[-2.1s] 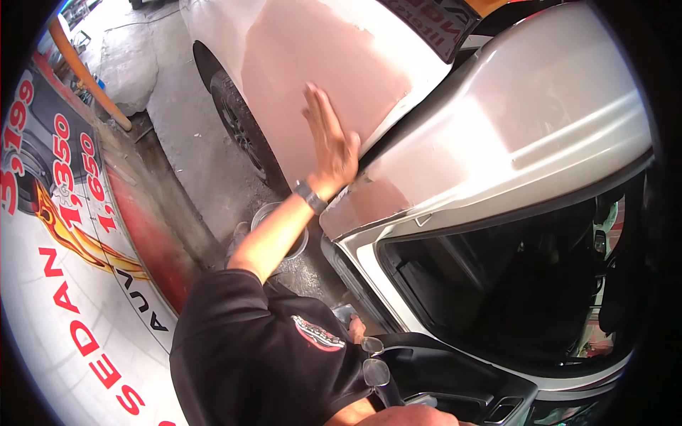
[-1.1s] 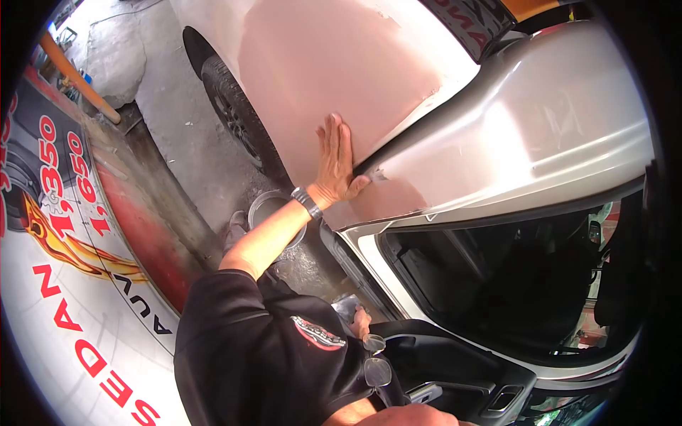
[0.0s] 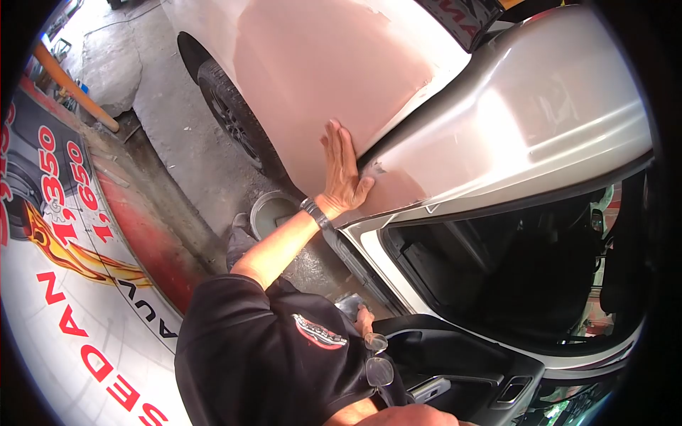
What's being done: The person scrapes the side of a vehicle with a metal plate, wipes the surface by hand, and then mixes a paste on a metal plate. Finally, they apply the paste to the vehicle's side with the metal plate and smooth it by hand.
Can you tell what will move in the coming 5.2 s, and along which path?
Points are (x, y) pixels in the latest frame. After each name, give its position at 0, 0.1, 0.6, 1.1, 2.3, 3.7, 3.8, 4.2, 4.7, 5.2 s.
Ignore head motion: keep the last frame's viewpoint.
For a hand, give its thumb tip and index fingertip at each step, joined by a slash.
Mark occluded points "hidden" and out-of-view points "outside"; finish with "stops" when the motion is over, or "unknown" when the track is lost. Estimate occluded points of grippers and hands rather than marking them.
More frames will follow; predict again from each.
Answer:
metal putty plate: (348, 304) (349, 305) (343, 303) (339, 303) (335, 298) (329, 301) (328, 300) (327, 303) (331, 303) (336, 295)
metal putty plate: (352, 307) (352, 308) (346, 307) (342, 307) (338, 302) (332, 305) (331, 304) (330, 307) (335, 307) (340, 298)
left hand: (374, 179)/(340, 128) (371, 183)/(340, 131) (368, 91)/(322, 39) (353, 196)/(350, 149) (363, 102)/(378, 82) (340, 32)/(295, 7) (360, 76)/(318, 39) (375, 179)/(350, 132) outside (386, 104)/(345, 53)
right hand: (360, 303)/(358, 308) (360, 303)/(359, 308) (355, 302)/(352, 306) (351, 303)/(349, 306) (344, 297)/(346, 302) (340, 298)/(340, 299) (338, 299)/(338, 298) (338, 302)/(338, 302) (341, 300)/(342, 303) (343, 293)/(344, 295)

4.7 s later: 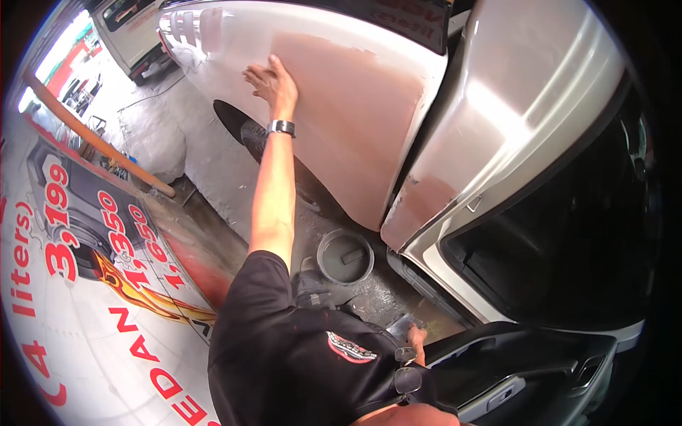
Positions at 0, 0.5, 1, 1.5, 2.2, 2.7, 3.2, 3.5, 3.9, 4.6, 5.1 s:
metal putty plate: (402, 326) (406, 317) (390, 307) (398, 268) (367, 232) (294, 263) (321, 234) (312, 250) (269, 205) (296, 243) (296, 252)
metal putty plate: (406, 329) (410, 320) (396, 312) (421, 284) (389, 277) (375, 254) (331, 250) (337, 218) (309, 250) (395, 246) (298, 262)
left hand: (278, 55)/(250, 66) (397, 125)/(349, 92) (304, 310)/(296, 305) (387, 256)/(403, 263) (358, 247)/(370, 251) (302, 245)/(304, 236) (298, 244)/(322, 219) (318, 239)/(323, 226) (270, 205)/(271, 210) (294, 245)/(291, 251) (301, 265)/(311, 264)
right hand: (410, 322)/(413, 325) (413, 314)/(414, 316) (395, 305)/(395, 306) (433, 278)/(426, 271) (412, 302)/(417, 290) (382, 280)/(380, 260) (337, 274)/(340, 252) (340, 242)/(343, 222) (316, 246)/(322, 245) (397, 253)/(403, 254) (327, 268)/(317, 254)

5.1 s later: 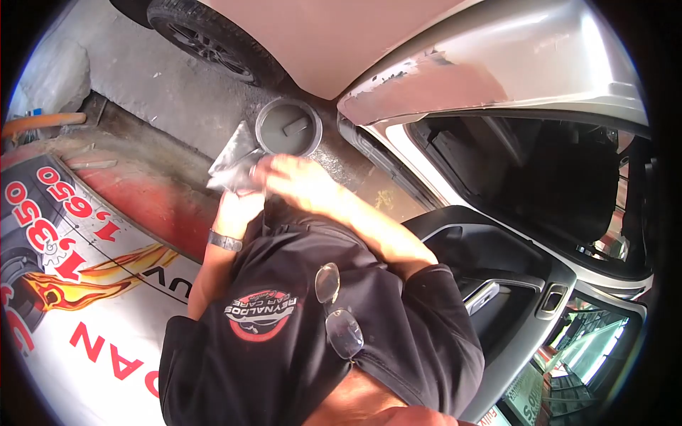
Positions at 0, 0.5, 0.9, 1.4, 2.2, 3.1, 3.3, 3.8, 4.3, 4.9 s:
metal putty plate: (233, 152) (243, 201) (243, 176) (173, 147) (208, 205) (212, 212) stops
metal putty plate: (241, 174) (287, 161) (278, 154) (251, 120) (360, 113) (359, 109) (357, 110) (357, 114) stops
left hand: (244, 169)/(256, 165) (238, 209)/(252, 216) (232, 171)/(236, 171) (163, 143)/(173, 145) (197, 203)/(204, 203) (202, 209)/(207, 209) stops
right hand: (283, 173)/(266, 156) (301, 168)/(295, 158) (290, 158)/(297, 155) (259, 123)/(266, 120) (369, 125)/(372, 125) stops

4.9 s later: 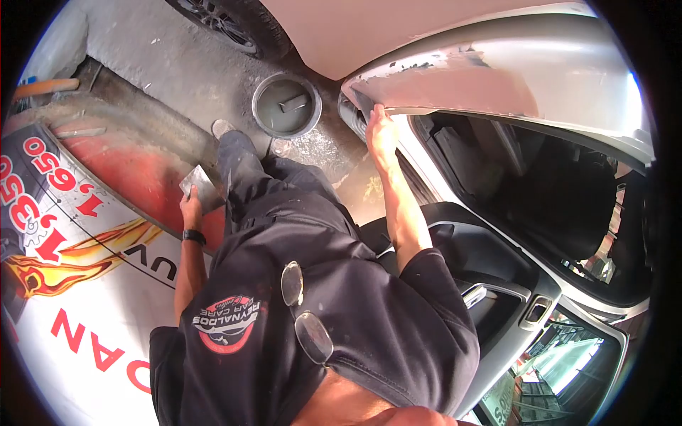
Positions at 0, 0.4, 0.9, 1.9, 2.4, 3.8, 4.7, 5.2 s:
metal putty plate: (201, 189) (199, 186) (200, 191) (201, 192) (188, 155) (187, 153) (114, 96) (117, 80)
metal putty plate: (363, 103) (363, 101) (364, 108) (355, 114) (218, 132) (190, 126) hidden hidden
left hand: (191, 185)/(197, 185) (190, 183)/(197, 183) (191, 189)/(197, 188) (191, 188)/(195, 188) (210, 171)/(217, 168) (176, 153)/(182, 146) (107, 91)/(115, 87) (108, 77)/(117, 74)
right hand: (373, 111)/(376, 110) (372, 109)/(375, 106) (375, 117)/(378, 119) (363, 122)/(365, 123) (246, 145)/(243, 138) (315, 172)/(307, 185) (525, 94)/(547, 143) (530, 141)/(532, 127)

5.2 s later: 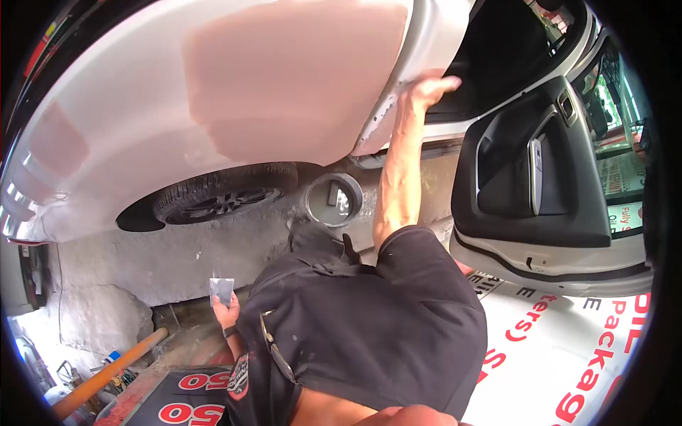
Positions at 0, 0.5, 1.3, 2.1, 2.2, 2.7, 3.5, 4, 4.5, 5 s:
metal putty plate: (222, 291) (221, 304) (111, 326) (79, 343) (81, 343) (91, 321) (77, 366) (87, 367) (80, 345) (99, 360)
metal putty plate: hidden hidden (92, 310) (62, 327) (55, 322) (35, 348) (77, 369) (92, 373) (88, 351) (103, 367)
left hand: (213, 294)/(217, 287) (229, 304)/(218, 302) (110, 335)/(111, 325) (80, 345)/(78, 345) (81, 345)/(82, 344) (91, 329)/(95, 324) (79, 371)/(80, 368) (87, 370)/(90, 367) (81, 350)/(83, 344) (100, 364)/(103, 360)
right hand: (454, 84)/(445, 69) (330, 216)/(337, 205) (89, 299)/(95, 308) (59, 323)/(60, 325) (54, 318)/(55, 320) (33, 346)/(36, 347) (66, 350)/(70, 347) (87, 364)/(88, 358) (102, 369)/(103, 369) (86, 362)/(90, 361)

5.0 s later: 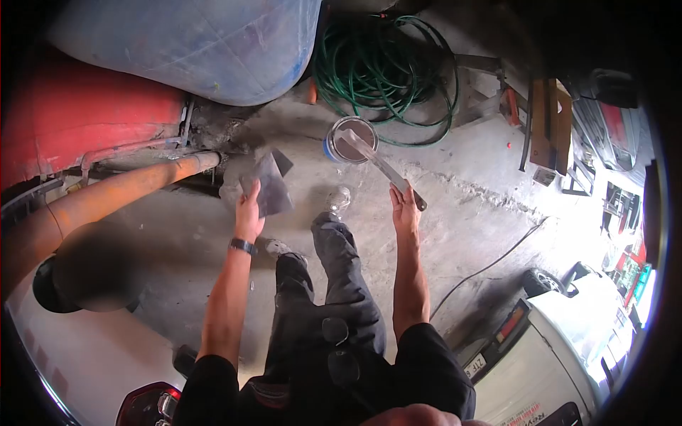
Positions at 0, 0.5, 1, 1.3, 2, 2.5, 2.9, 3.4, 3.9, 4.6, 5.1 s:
metal putty plate: (271, 190) (324, 141) (380, 135) (366, 141) (350, 138) (317, 172) (346, 181) (330, 265) (268, 397) outside outside
metal putty plate: (279, 164) (303, 126) (406, 108) (381, 108) (326, 111) (331, 148) (358, 158) (342, 230) (254, 389) outside outside
long metal stirring spatula: (385, 168) (447, 188) (444, 195) (410, 233) (470, 225) (392, 135) stops
red hardener tube: (510, 106) (510, 106) (510, 106) (510, 106) (510, 106) (510, 106) (508, 101) (491, 154) (329, 371) outside outside
left hand: (258, 184)/(256, 184) (309, 129)/(314, 141) (363, 108)/(371, 119) (359, 108)/(355, 122) (318, 127)/(333, 124) (300, 173)/(311, 166) (322, 181)/(336, 175) (293, 265)/(315, 250) (244, 403)/(250, 393) outside outside
right hand: (410, 187)/(403, 179) (490, 233)/(480, 215) (485, 249)/(478, 230) (425, 291)/(424, 283) (504, 262)/(496, 239) (469, 121)/(472, 114) (502, 105)/(510, 95) (491, 153)/(487, 151) (325, 366)/(320, 361) outside outside

